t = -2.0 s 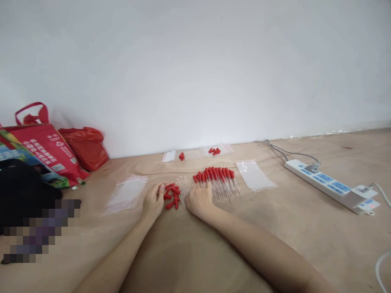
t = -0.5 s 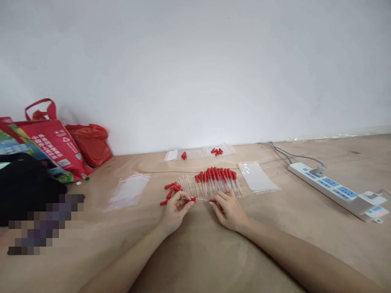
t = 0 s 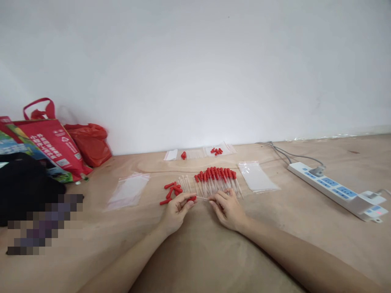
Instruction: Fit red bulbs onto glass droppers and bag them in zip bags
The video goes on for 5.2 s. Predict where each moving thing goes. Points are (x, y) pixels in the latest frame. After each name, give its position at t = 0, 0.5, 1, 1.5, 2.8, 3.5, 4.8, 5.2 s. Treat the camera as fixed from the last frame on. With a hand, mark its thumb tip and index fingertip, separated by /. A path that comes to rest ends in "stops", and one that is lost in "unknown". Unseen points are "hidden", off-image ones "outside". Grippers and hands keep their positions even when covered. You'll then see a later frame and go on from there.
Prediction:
red rubber bulb: (192, 199) (190, 207) (193, 213) (213, 171) stops
glass dropper tube: (206, 199) (206, 205) (207, 211) (222, 181) hidden hidden hidden hidden
red rubber bulb: hidden hidden hidden hidden (178, 196) (177, 192) (196, 206) (194, 211)
glass dropper tube: hidden hidden hidden hidden hidden (220, 194) (209, 206) (209, 208)
left hand: (195, 203)/(196, 197) (196, 208)/(198, 208) (199, 213)/(201, 214) (181, 199)/(186, 199) (182, 202)/(179, 198) (180, 189)/(180, 191) (198, 208)/(201, 209) (200, 211)/(202, 213)
right hand: (213, 202)/(208, 203) (215, 204)/(209, 206) (212, 209)/(208, 213) (221, 180)/(220, 183) (197, 186)/(197, 187) (223, 198)/(225, 201) (218, 206)/(207, 205) (216, 209)/(208, 209)

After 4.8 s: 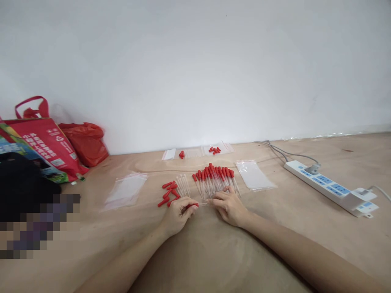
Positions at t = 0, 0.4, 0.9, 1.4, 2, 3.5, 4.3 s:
red rubber bulb: (194, 205) (192, 210) (193, 207) (199, 175) hidden hidden hidden
glass dropper tube: (206, 204) (207, 207) (204, 209) (203, 185) hidden hidden hidden
red rubber bulb: hidden hidden hidden hidden (172, 189) (175, 187) (192, 203)
glass dropper tube: hidden hidden hidden hidden hidden (195, 189) (207, 203)
left hand: (196, 206)/(199, 207) (198, 209)/(200, 212) (196, 208)/(200, 208) (168, 187)/(168, 189) (174, 189)/(176, 184) (177, 190)/(173, 188) (196, 205)/(198, 202)
right hand: (216, 204)/(205, 204) (214, 208)/(206, 208) (207, 212)/(206, 215) (199, 182)/(200, 177) (182, 198)/(186, 198) (196, 192)/(198, 193) (215, 206)/(206, 203)

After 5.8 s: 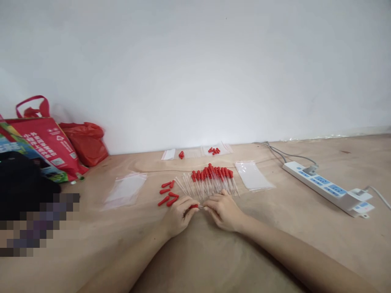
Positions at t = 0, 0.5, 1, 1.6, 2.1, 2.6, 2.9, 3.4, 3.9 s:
red rubber bulb: (193, 207) (203, 167) hidden hidden hidden hidden hidden hidden hidden
glass dropper tube: (205, 207) (208, 177) hidden hidden hidden hidden hidden hidden hidden
red rubber bulb: (173, 195) (174, 195) (179, 195) (180, 198) (189, 200) (191, 202) (191, 206) (193, 211) (194, 214)
glass dropper tube: hidden hidden hidden hidden (211, 194) (203, 202) (203, 206) (205, 209) (205, 211)
left hand: (197, 209)/(200, 209) (175, 197)/(173, 196) (179, 196)/(178, 198) (183, 198)/(184, 199) (190, 202)/(192, 202) (193, 204)/(195, 203) (195, 207)/(195, 209) (197, 212)/(197, 215) (199, 214)/(198, 217)
right hand: (207, 210)/(204, 212) (207, 175)/(207, 172) (197, 179)/(198, 180) (185, 183)/(188, 183) (216, 196)/(211, 196) (211, 206)/(205, 204) (210, 208)/(205, 208) (212, 208)/(206, 210) (209, 210)/(207, 213)

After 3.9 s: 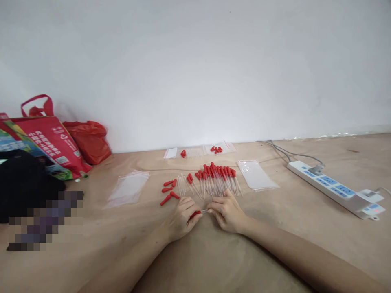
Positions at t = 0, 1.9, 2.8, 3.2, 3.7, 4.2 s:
red rubber bulb: hidden (173, 199) (193, 199) (192, 202) (195, 210) (193, 210)
glass dropper tube: hidden hidden (206, 199) (205, 204) (206, 208) (206, 208)
left hand: (201, 214)/(199, 217) (173, 200)/(175, 198) (192, 202)/(197, 199) (194, 204)/(195, 203) (196, 209)/(198, 211) (197, 210)/(198, 212)

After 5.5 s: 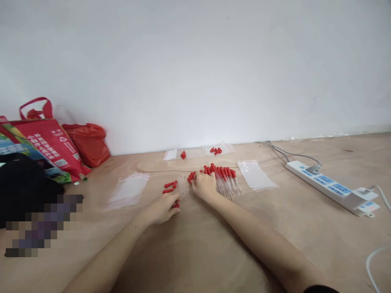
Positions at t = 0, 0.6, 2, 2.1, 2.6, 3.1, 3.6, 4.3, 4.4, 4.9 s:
red rubber bulb: (175, 205) (174, 203) (194, 201) (194, 203) (196, 209) (195, 211) (196, 215) (194, 175) (196, 172) hidden
glass dropper tube: hidden hidden (206, 201) (207, 203) (209, 207) (209, 208) (209, 212) (203, 184) (201, 182) hidden
left hand: (178, 209)/(177, 209) (176, 208)/(175, 209) (196, 203)/(199, 202) (196, 204)/(199, 204) (199, 209)/(201, 212) (199, 211)/(201, 214) (201, 215)/(202, 218) (174, 188)/(175, 182) (167, 186)/(168, 183) (170, 191)/(170, 190)
right hand: (194, 181)/(196, 180) (183, 185)/(186, 186) (215, 204)/(212, 205) (215, 205)/(212, 206) (217, 205)/(212, 207) (217, 208)/(214, 209) (213, 212)/(215, 218) (205, 188)/(203, 188) (201, 183)/(200, 178) (188, 185)/(191, 185)

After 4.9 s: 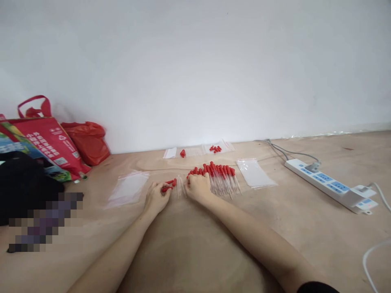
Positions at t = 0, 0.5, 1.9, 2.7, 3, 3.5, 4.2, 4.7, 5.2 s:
red rubber bulb: (166, 188) (165, 186) (193, 203) (194, 211) (193, 206) (191, 170) hidden hidden hidden
glass dropper tube: hidden hidden (205, 203) (205, 208) (203, 206) (198, 179) hidden hidden hidden
left hand: (169, 189)/(170, 188) (169, 186)/(169, 185) (195, 205)/(198, 207) (199, 211)/(200, 214) (196, 207)/(199, 209) (170, 185)/(171, 178) (170, 185)/(175, 181) (169, 185)/(173, 183) (168, 184)/(171, 179)
right hand: (187, 184)/(190, 184) (187, 185)/(189, 185) (215, 204)/(206, 202) (210, 207)/(208, 214) (205, 206)/(203, 216) (197, 178)/(196, 174) (180, 185)/(182, 182) (174, 187)/(177, 186) (181, 184)/(182, 183)

